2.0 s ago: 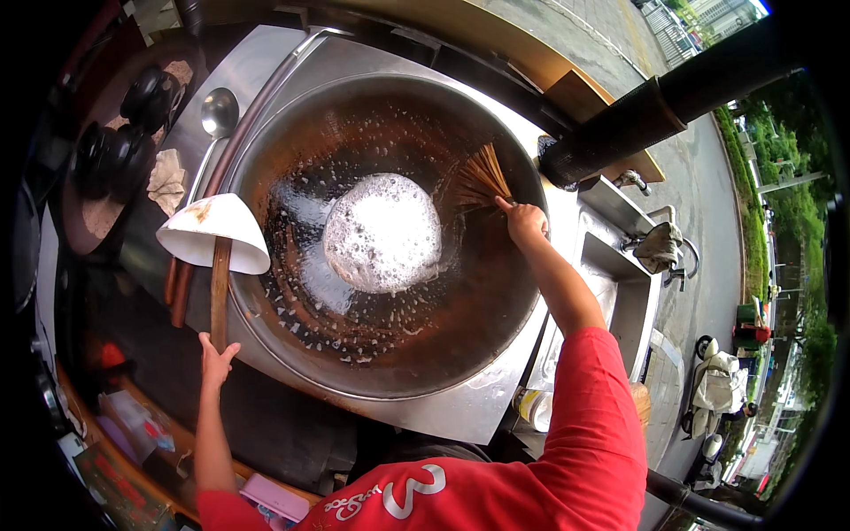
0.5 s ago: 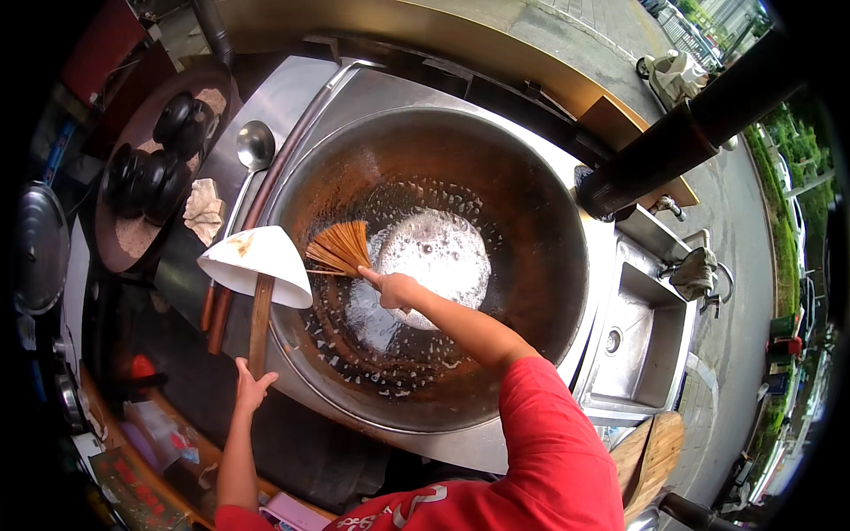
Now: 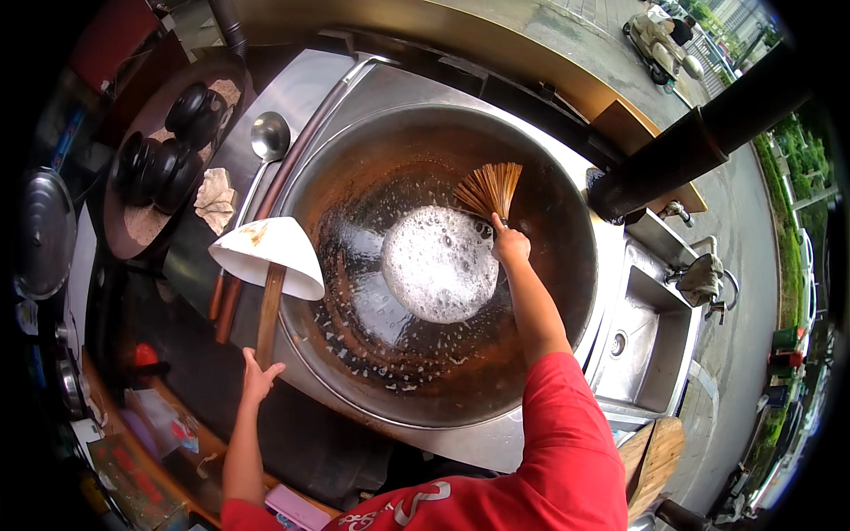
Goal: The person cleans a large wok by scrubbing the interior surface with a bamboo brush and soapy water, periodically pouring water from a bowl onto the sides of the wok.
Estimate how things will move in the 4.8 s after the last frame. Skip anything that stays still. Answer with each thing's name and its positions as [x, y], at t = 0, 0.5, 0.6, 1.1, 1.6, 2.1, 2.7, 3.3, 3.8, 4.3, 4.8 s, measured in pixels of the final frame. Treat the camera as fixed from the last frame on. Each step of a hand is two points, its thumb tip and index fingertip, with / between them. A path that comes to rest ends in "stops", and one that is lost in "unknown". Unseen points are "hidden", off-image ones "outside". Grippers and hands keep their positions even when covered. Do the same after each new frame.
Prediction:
bamboo wok brush: [493, 198] [354, 247] [366, 300] [443, 175] [423, 296] [516, 210] [476, 336] [475, 363] [467, 375] [460, 381] [460, 379]
white water scoop with wooden handle: [271, 263] [277, 258] [277, 258] [272, 259] [279, 256] [280, 255] [278, 251] [307, 260] [316, 287] [325, 311] [329, 325]
left hand: [282, 366]/[256, 352] [284, 361]/[259, 348] [285, 362]/[260, 350] [282, 363]/[258, 351] [286, 361]/[259, 348] [286, 360]/[260, 347] [284, 356]/[259, 343] [297, 360]/[277, 344] [311, 376]/[293, 365] [333, 399]/[316, 390] [349, 410]/[331, 403]
right hand: [501, 247]/[494, 210] [380, 301]/[363, 261] [417, 343]/[384, 309] [455, 229]/[451, 189] [436, 335]/[419, 299] [519, 262]/[513, 229] [510, 375]/[500, 350] [486, 404]/[482, 376] [468, 410]/[470, 382] [472, 422]/[469, 387] [471, 418]/[470, 383]

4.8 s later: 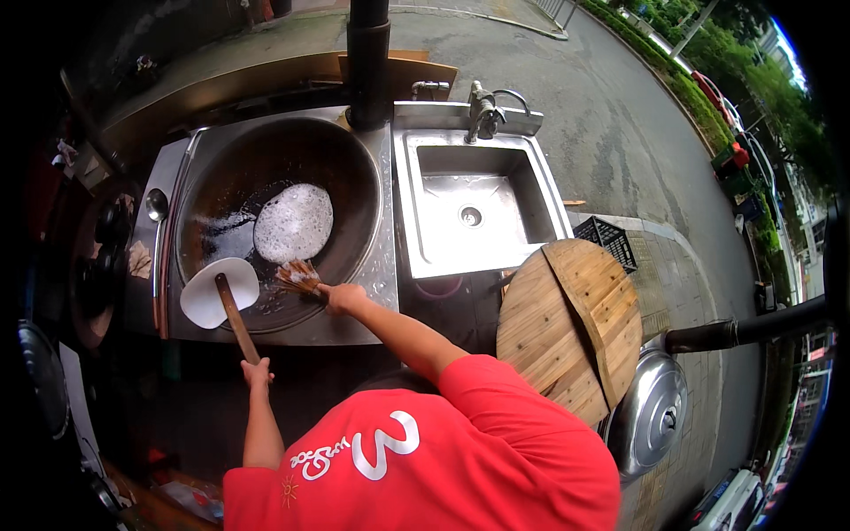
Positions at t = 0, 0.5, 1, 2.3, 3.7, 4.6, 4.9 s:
bamboo wok brush: [304, 280] [310, 276] [305, 285] [350, 202] [306, 224] [346, 161] [343, 168]
white water scoop with wooden handle: [223, 295] [228, 289] [230, 300] [258, 310] stops
left hand: [265, 359]/[253, 361] [273, 355]/[262, 356] [280, 362]/[269, 364] [329, 356]/[317, 370] [338, 337]/[323, 363] stops
right hand: [331, 309]/[319, 284] [336, 305]/[324, 282] [336, 305]/[319, 291] [380, 192]/[361, 200] [339, 199]/[327, 204] [372, 164]/[353, 161] [373, 168]/[353, 176]

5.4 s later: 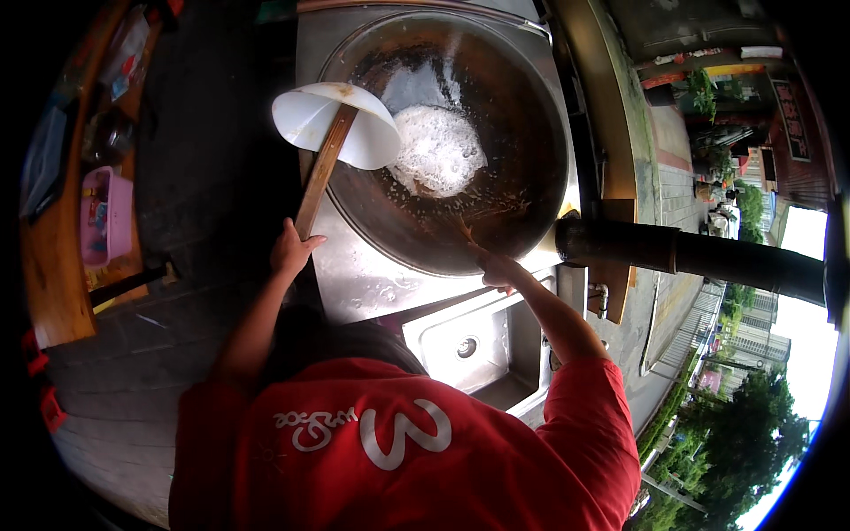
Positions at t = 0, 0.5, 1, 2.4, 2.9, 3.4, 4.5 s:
bamboo wok brush: [465, 232] [519, 227] [513, 218] [450, 221] [496, 204] [417, 202] [435, 212]
white water scoop with wooden handle: [337, 129] [352, 126] [335, 128] [335, 128] [334, 126] [330, 130] [371, 82]
left hand: [324, 237]/[288, 218] [331, 237]/[297, 215] [320, 240]/[285, 221] [321, 240]/[288, 223] [320, 240]/[284, 221] [317, 242]/[282, 227] [329, 180]/[302, 175]
right hand: [494, 277]/[477, 248] [531, 264]/[522, 235] [508, 254]/[504, 230] [471, 261]/[464, 236] [505, 244]/[495, 215] [438, 246]/[432, 210] [441, 257]/[433, 225]

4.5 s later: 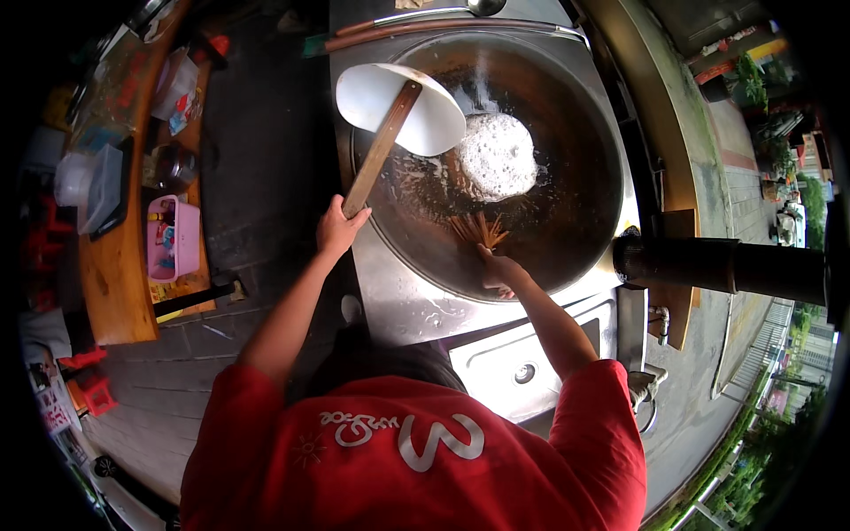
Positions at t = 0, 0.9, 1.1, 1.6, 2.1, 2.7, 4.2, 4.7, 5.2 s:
bamboo wok brush: [481, 235] [469, 235] [395, 155] [400, 150] [427, 127] [397, 142] [513, 103] [512, 213] [475, 84]
white water scoop with wooden handle: [400, 113] [452, 92] [451, 77] [422, 62] [384, 43] [356, 46] [370, 34] [372, 43] [348, 40]
left hand: [371, 211]/[346, 207] [335, 143]/[330, 130] [330, 137]/[324, 124] [306, 132]/[300, 121] [282, 137]/[279, 130] [275, 142]/[273, 134] [302, 130]/[299, 125] [295, 139]/[295, 133] [272, 142]/[271, 135]
right hand: [488, 281]/[480, 248] [456, 279]/[465, 240] [385, 211]/[405, 173] [397, 208]/[412, 172] [413, 168]/[432, 137] [416, 204]/[413, 162] [497, 143]/[508, 117] [530, 264]/[534, 242] [466, 124]/[475, 107]

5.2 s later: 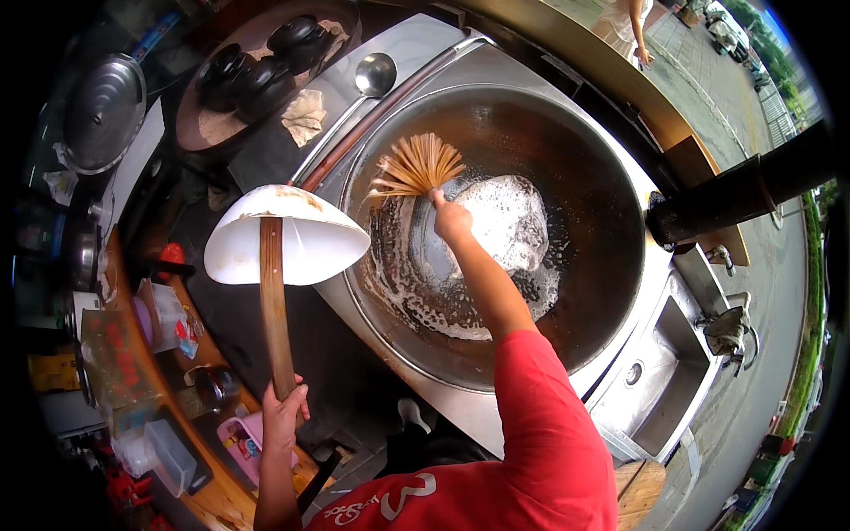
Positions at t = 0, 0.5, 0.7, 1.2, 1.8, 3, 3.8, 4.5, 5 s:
bamboo wok brush: [424, 170] [550, 251] [508, 307] [442, 145] [534, 176] [452, 156] [528, 322] [534, 349] [528, 348]
white water scoop with wooden handle: [284, 239] [329, 244] [324, 257] [327, 272] [359, 265] [374, 275] [409, 283] [407, 288] [401, 293]
left hand: [305, 387]/[298, 379] [327, 385]/[322, 377] [322, 392]/[316, 385] [324, 407]/[318, 400] [340, 397]/[334, 391] [364, 397]/[358, 391] [384, 381]/[378, 374] [395, 387]/[387, 379] [401, 389]/[385, 383]
right hand: [446, 215]/[441, 192] [558, 295]/[558, 275] [535, 352]/[530, 320] [461, 198]/[453, 166] [519, 219]/[532, 189] [473, 209]/[456, 174] [539, 366]/[536, 328] [522, 405]/[536, 369] [526, 404]/[545, 369]

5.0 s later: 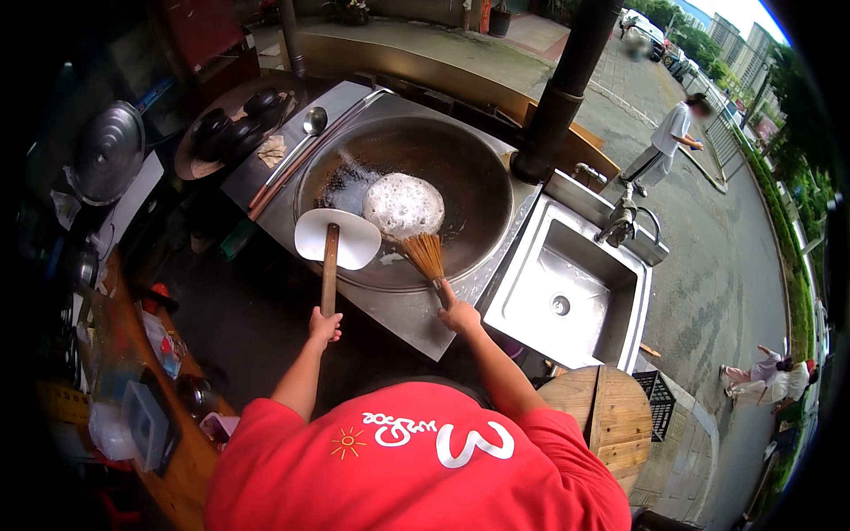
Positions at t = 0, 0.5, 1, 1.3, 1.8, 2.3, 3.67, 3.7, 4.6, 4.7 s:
white water scoop with wooden handle: [336, 240] [334, 199] [552, 255] [573, 300] stops
left hand: [341, 315]/[329, 314] [336, 271]/[326, 272] [502, 286]/[493, 289] [552, 331]/[545, 338] [550, 349]/[542, 357] [455, 302]/[447, 304] [404, 283]/[396, 298] [405, 283]/[397, 299] [401, 280]/[393, 297] [392, 276]/[386, 289]
right hand: [442, 312]/[448, 278] [441, 312]/[449, 279] [432, 312]/[438, 298] [433, 302]/[434, 286] [434, 312]/[438, 294] [438, 308]/[451, 307] [467, 466]/[474, 465] [464, 468]/[471, 467] [511, 436]/[518, 430] [511, 412]/[518, 407]

